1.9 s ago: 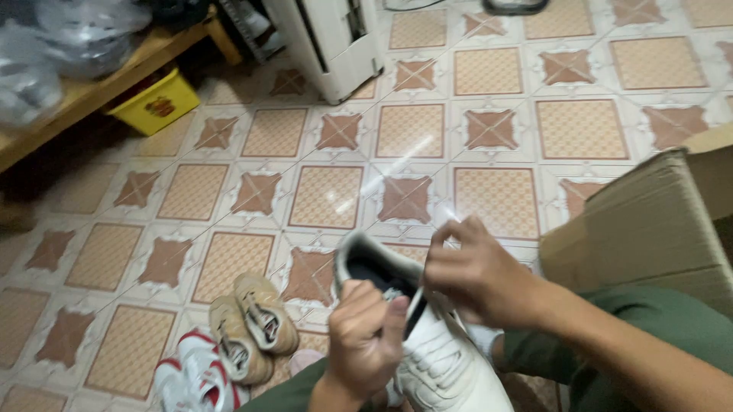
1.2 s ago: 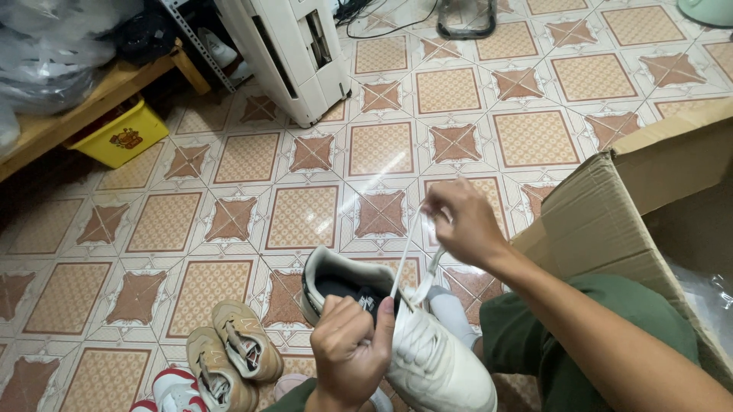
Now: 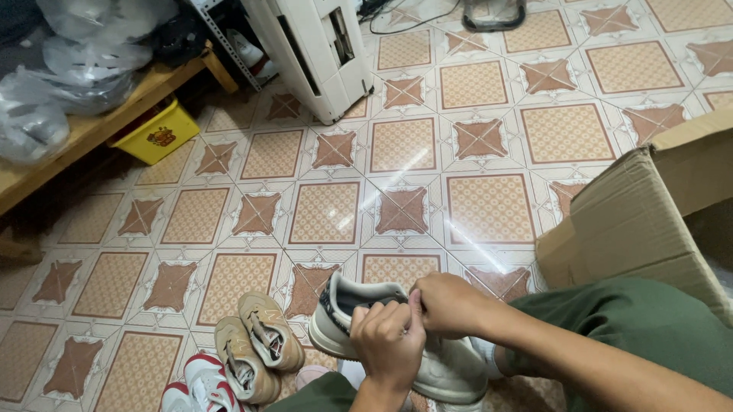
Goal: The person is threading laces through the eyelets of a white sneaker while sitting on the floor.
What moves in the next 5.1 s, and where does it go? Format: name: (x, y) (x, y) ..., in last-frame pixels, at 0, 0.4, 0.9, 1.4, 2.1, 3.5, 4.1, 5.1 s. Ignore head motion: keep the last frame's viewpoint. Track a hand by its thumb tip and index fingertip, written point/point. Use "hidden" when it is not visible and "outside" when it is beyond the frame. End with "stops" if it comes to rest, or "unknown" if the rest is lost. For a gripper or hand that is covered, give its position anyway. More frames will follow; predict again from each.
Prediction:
white sneaker: (395, 334) (417, 270) (415, 298) (394, 294) (397, 292) (394, 294) (374, 281) (353, 272)
white shoelace: (400, 258) (399, 265) (395, 281) (389, 307) (389, 276) (387, 280) (388, 295) (408, 297)
left hand: (411, 295)/(409, 326) (398, 308)/(384, 274) (382, 306)/(391, 286) (354, 293)/(365, 277) (384, 294)/(385, 297) (375, 289)/(379, 283) (357, 283)/(356, 281) (329, 277)/(330, 268)
right hand: (419, 310)/(432, 315) (418, 293)/(425, 292) (413, 305)/(418, 300) (414, 337)/(430, 334) (403, 293)/(409, 302) (397, 292)/(407, 302) (420, 314)/(427, 302) (471, 356)/(475, 356)

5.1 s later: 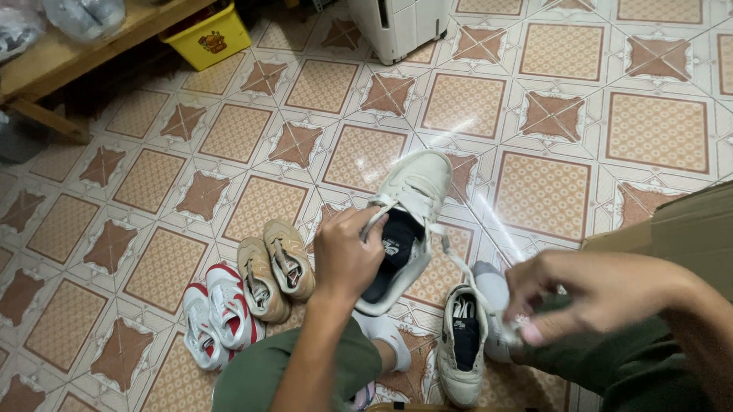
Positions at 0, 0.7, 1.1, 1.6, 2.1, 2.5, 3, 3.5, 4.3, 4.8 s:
white sneaker: (403, 223) (445, 276) (456, 320) (490, 308) (495, 322) (454, 312) (467, 316) (450, 313) (450, 318) (443, 322)
white shoelace: (460, 263) (436, 265) (448, 279) (469, 304) (495, 302) (459, 286) (463, 307) (467, 276) (502, 293) (460, 343)
left hand: (377, 222)/(379, 213) (417, 267)/(431, 260) (422, 282)/(431, 263) (467, 280)/(454, 294) (463, 310)/(446, 328) (438, 284)/(426, 306) (450, 310)/(434, 324) (434, 292)/(422, 311) (445, 310)/(424, 326) (446, 294)/(428, 312)
right hand: (525, 340)/(520, 340) (458, 308)/(448, 300) (450, 323)/(454, 315) (497, 303)/(500, 300) (511, 289)/(523, 295) (476, 269)/(464, 258) (483, 305)/(490, 302) (478, 242)/(472, 235) (592, 149)/(596, 166) (471, 332)/(473, 324)

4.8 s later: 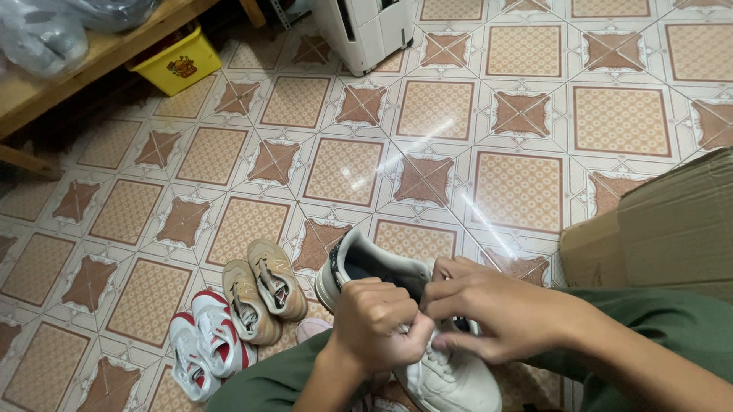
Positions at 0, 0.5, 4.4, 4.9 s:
white sneaker: (418, 338) (442, 334) hidden hidden
white shoelace: (438, 357) (473, 256) hidden hidden
right hand: (447, 344)/(448, 336) (519, 203)/(495, 214) unknown

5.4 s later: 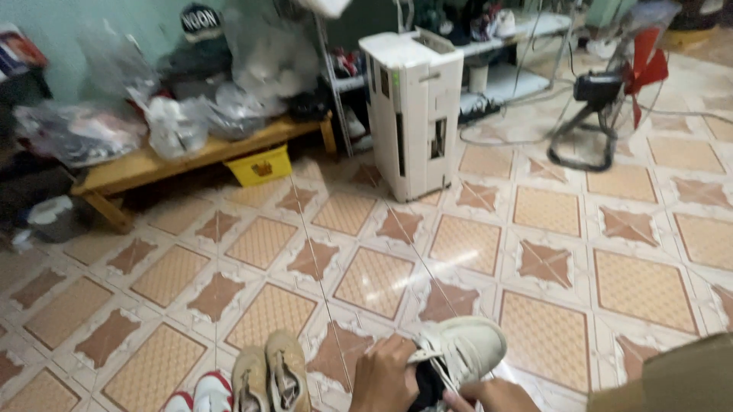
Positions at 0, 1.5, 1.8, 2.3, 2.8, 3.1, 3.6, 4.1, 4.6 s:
white sneaker: (449, 357) (418, 365) (445, 370) (452, 396) (391, 349) (440, 370) (454, 374) (418, 350) (444, 377)
white shoelace: (439, 368) (446, 393) (447, 353) (450, 374) (431, 370) (446, 353) (448, 361) (451, 388) (463, 394)
left hand: (405, 370)/(417, 354) (381, 354)/(390, 347) (411, 367)/(419, 358) (421, 374)/(432, 366) (370, 338)/(372, 343) (401, 361)/(419, 346) (422, 373)/(432, 360) (392, 341)/(399, 338) (409, 365)/(421, 355)
right hand: (452, 401)/outside outside (462, 379)/(465, 384) (463, 399)/(475, 410) (480, 394)/(483, 404) (466, 378)/(464, 380) (452, 378)/(461, 400) outside (481, 403)/(465, 393)

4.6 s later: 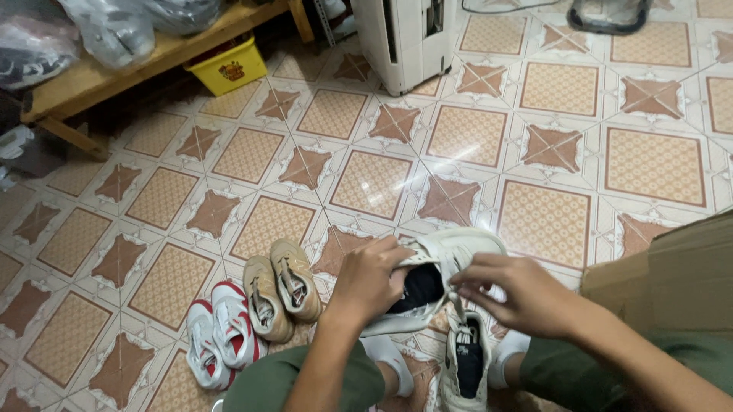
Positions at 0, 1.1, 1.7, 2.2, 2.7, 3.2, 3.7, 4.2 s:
white sneaker: (433, 275) hidden hidden (423, 295) (432, 317) (456, 322) (429, 325) (452, 330)
white shoelace: (451, 288) hidden hidden (465, 310) (453, 353) (484, 280) (446, 355) (487, 271)

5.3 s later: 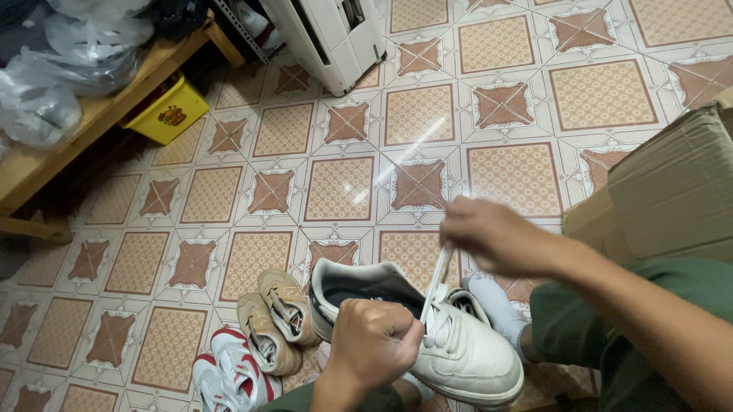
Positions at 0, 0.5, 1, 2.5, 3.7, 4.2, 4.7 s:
white sneaker: (424, 334) (412, 356) (408, 317) (425, 265) (425, 256) (400, 262) (375, 259)
white shoelace: (436, 284) (532, 270) (427, 300) (408, 254) (406, 252) (394, 285) (392, 275)
left hand: (413, 322)/(392, 344) (410, 337)/(384, 364) (396, 281)/(396, 310) (403, 275)/(406, 265) (399, 265)/(403, 264) (353, 257)/(362, 254) (345, 262)/(352, 253)
right hand: (456, 234)/(457, 246) (544, 149)/(536, 156) (426, 283)/(440, 289) (423, 261)/(434, 269) (412, 261)/(418, 290) (436, 313)/(425, 315) (413, 307)/(401, 312)

